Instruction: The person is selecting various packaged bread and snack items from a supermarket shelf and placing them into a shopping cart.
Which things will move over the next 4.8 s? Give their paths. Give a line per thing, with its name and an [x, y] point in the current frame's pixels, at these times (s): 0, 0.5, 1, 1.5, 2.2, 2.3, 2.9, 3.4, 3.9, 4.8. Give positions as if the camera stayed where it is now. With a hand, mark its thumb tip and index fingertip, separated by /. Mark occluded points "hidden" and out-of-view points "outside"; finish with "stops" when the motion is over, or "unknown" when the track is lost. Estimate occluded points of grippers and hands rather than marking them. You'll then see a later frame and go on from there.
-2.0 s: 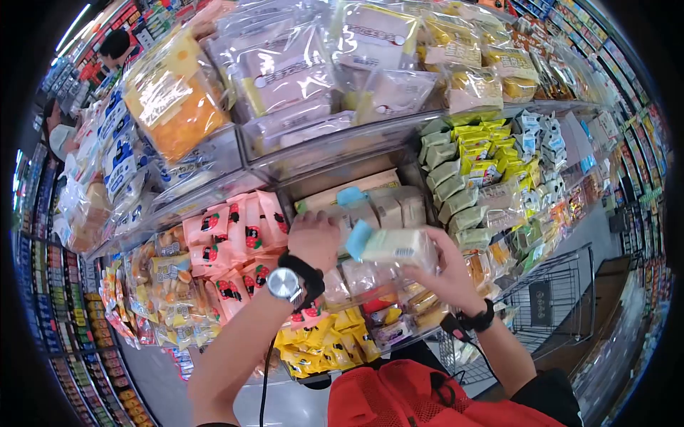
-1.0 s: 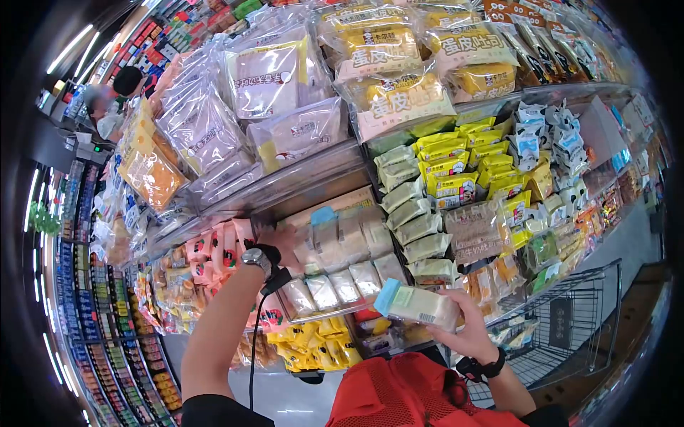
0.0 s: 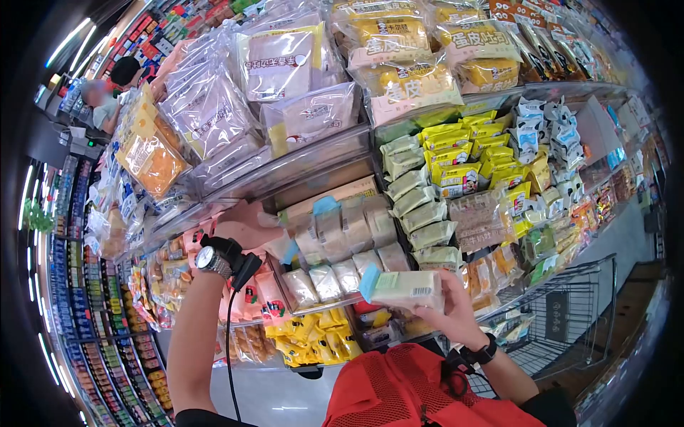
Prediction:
wrapped triangular sandwich with blue tab: [404, 288] [393, 286] [493, 329] [493, 354] hidden hidden hidden hidden hidden hidden
wrapped triangular sandwich with blue tab: [278, 246] [299, 226] [291, 215] [294, 211] [287, 217] [271, 213] [240, 231] [272, 222] [285, 223] [289, 228]
wrapped triangular sandwich with blue tab: [310, 243] [310, 243] [310, 243] [310, 243] [310, 243] [310, 243] [306, 210] [357, 258] [391, 285] [399, 280]
left hand: [278, 232]/[258, 213] [271, 217]/[270, 218] [276, 221]/[275, 210] [297, 247]/[299, 220] [290, 231]/[261, 214] [275, 230]/[246, 212] [244, 245]/[221, 230] [279, 242]/[263, 219] [300, 236]/[279, 218] [301, 244]/[285, 243]
right hand: [417, 314]/[426, 274] [409, 302]/[415, 268] [492, 338]/[503, 329] [471, 337]/[482, 342] [329, 263]/[331, 248] [304, 251]/[310, 227] [292, 219]/[318, 188] [347, 267]/[363, 236] [383, 300]/[400, 260] [392, 294]/[408, 255]

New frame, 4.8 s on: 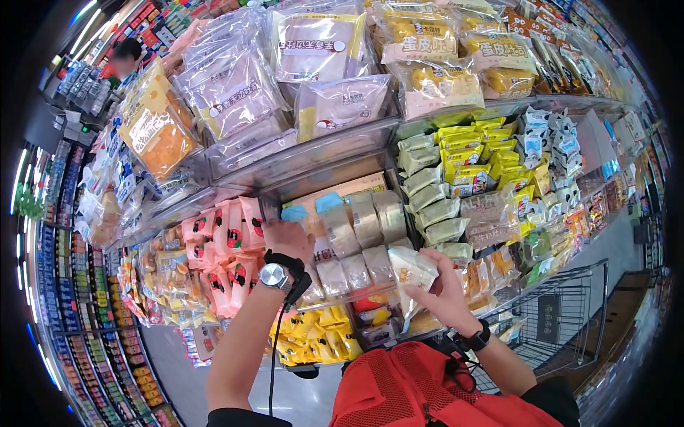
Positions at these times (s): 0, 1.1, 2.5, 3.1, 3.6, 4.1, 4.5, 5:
wrapped triangular sandwich with blue tab: [411, 274] [418, 277] [423, 277] [427, 276] [432, 277] stops
wrapped triangular sandwich with blue tab: [338, 225] [319, 218] stops
wrapped triangular sandwich with blue tab: [366, 221] [366, 221] [356, 219] [348, 213] hidden hidden hidden hidden
left hand: [308, 237]/[291, 236] [361, 235]/[356, 199] [363, 242]/[356, 220] [361, 223]/[353, 204] [386, 225]/[379, 191] [391, 224]/[383, 194] [376, 224]/[381, 204] [387, 226]/[383, 206]
right hand: [408, 288]/[422, 249] [413, 290]/[427, 250] [420, 292]/[435, 253] [424, 291]/[440, 251] [427, 293]/[443, 253] [422, 295]/[439, 255] [425, 293]/[441, 255] [429, 295]/[444, 254]

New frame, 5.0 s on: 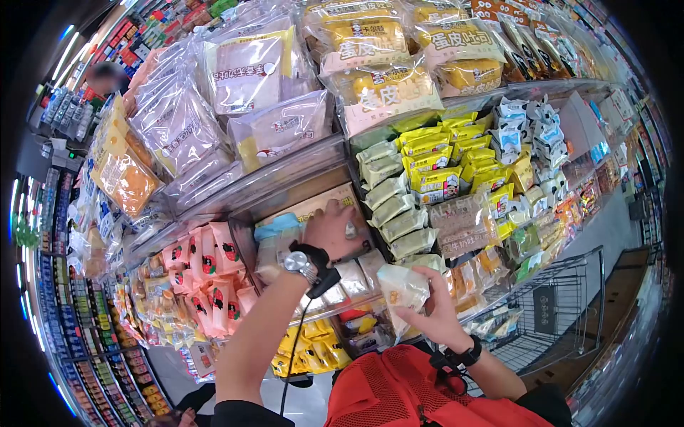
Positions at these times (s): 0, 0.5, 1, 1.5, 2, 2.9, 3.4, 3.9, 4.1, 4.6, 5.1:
wrapped triangular sandwich with blue tab: [403, 292] [399, 293] [361, 274] [361, 281] [366, 303] [383, 306] [370, 279] [327, 218] [318, 217] [323, 208] [315, 211]
wrapped triangular sandwich with blue tab: [351, 230] [342, 237] [334, 235] [334, 235] [339, 239] [346, 244] [338, 233] stops
left hand: [356, 239]/[352, 219] [352, 254]/[344, 209] [329, 260]/[302, 225] [346, 250]/[321, 211] [353, 222]/[327, 198] [329, 243]/[357, 238] [335, 261]/[331, 218] [316, 260]/[289, 230] [316, 258]/[289, 230] [324, 255]/[306, 229] [319, 259]/[303, 243]
right hand: [398, 312]/[413, 268] [395, 313]/[409, 268] [353, 288]/[368, 248] [357, 295]/[368, 255] [364, 319]/[375, 275] [383, 326]/[391, 280] [367, 302]/[381, 261] [322, 216]/[337, 204] [316, 210]/[324, 198] [320, 200]/[326, 190] [313, 200]/[314, 192]

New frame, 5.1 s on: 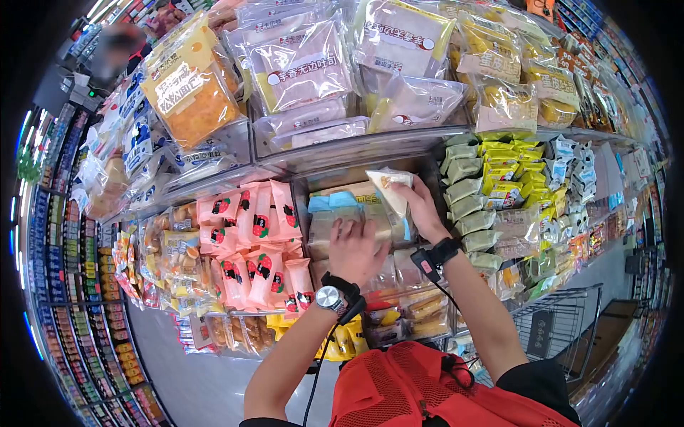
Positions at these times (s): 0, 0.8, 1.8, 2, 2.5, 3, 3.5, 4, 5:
wrapped triangular sandwich with blue tab: [391, 192] [385, 191] [320, 185] [310, 192] [312, 189] [311, 187] [309, 191] [310, 196] [311, 197]
left hand: [385, 241]/[373, 222] [374, 252]/[356, 220] [290, 232]/[275, 198] [297, 226]/[284, 189] [297, 217]/[294, 185] [307, 219]/[312, 182] [299, 212]/[308, 176] [301, 208]/[310, 175] [419, 384]/[410, 382]
right hand: [395, 181]/[392, 174] [382, 203]/[401, 179] [296, 211]/[323, 172] [294, 210]/[313, 164] [301, 217]/[316, 181] [304, 220]/[326, 194] [304, 215]/[318, 182] [331, 232]/[337, 208] [482, 352]/[491, 351]

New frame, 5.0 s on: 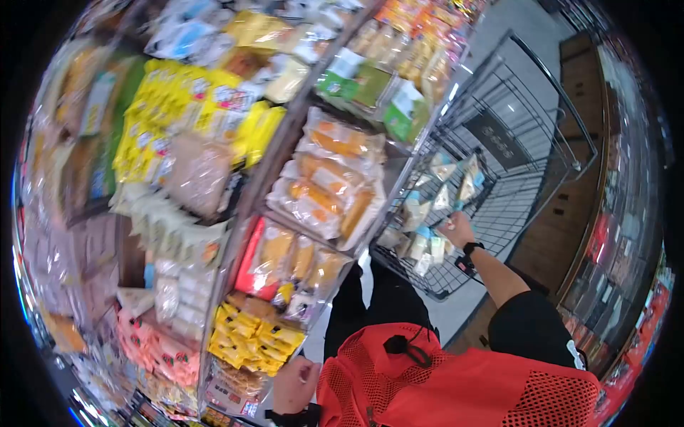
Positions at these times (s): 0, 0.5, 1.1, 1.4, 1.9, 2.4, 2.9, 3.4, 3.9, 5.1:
wrapped triangular sandwich with blue tab: [415, 213] [412, 206] [377, 333] [238, 380] [129, 331] [127, 281] [124, 291] [125, 291] [125, 293] [128, 282]
left hand: [315, 363]/[308, 365] [353, 336]/[349, 333] [393, 344]/[364, 288] [276, 384]/[229, 345] [202, 390]/[177, 381] [240, 395]/[228, 389] [236, 396]/[225, 387] [238, 397]/[224, 388] [238, 396]/[225, 388] [246, 397]/[234, 390]
right hand: [437, 224]/[451, 211] [405, 215]/[416, 213] [407, 320]/[370, 292] [269, 370]/[223, 323] [146, 350]/[134, 316] [139, 298]/[123, 267] [135, 306]/[131, 285] [131, 305]/[120, 272] [133, 311]/[128, 276] [120, 295]/[135, 267]

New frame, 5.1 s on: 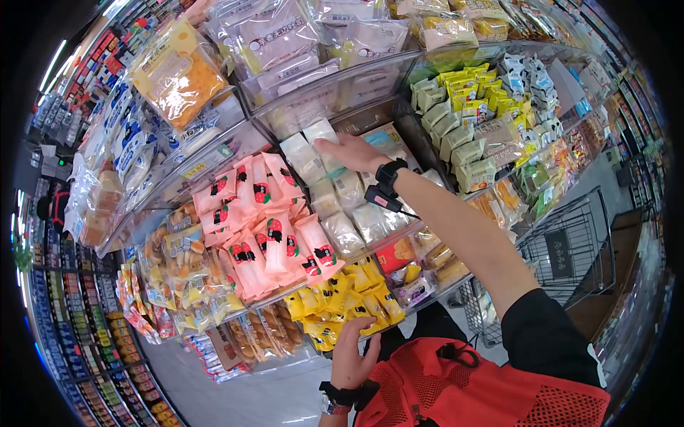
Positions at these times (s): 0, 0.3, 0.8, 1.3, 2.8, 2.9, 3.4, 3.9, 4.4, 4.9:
wrapped triangular sandwich with blue tab: hidden hidden hidden hidden [499, 276] [499, 276] [493, 275] [536, 273] [397, 148] [353, 126]
left hand: [378, 335]/[371, 319] [376, 333]/[369, 318] [374, 331]/[367, 314] [352, 305]/[350, 287] [437, 204]/[421, 196] [418, 226]/[404, 215] [478, 297]/[475, 294] [521, 290]/[520, 270] [422, 311]/[418, 293] [389, 330]/[389, 317]
right hand: [317, 139]/[330, 141] [314, 143]/[336, 143] [318, 138]/[333, 139] [330, 134]/[329, 131] [501, 286]/[501, 285] [502, 288]/[506, 283] [490, 281]/[493, 274] [534, 291]/[528, 271] [391, 180]/[389, 140] [342, 146]/[346, 122]

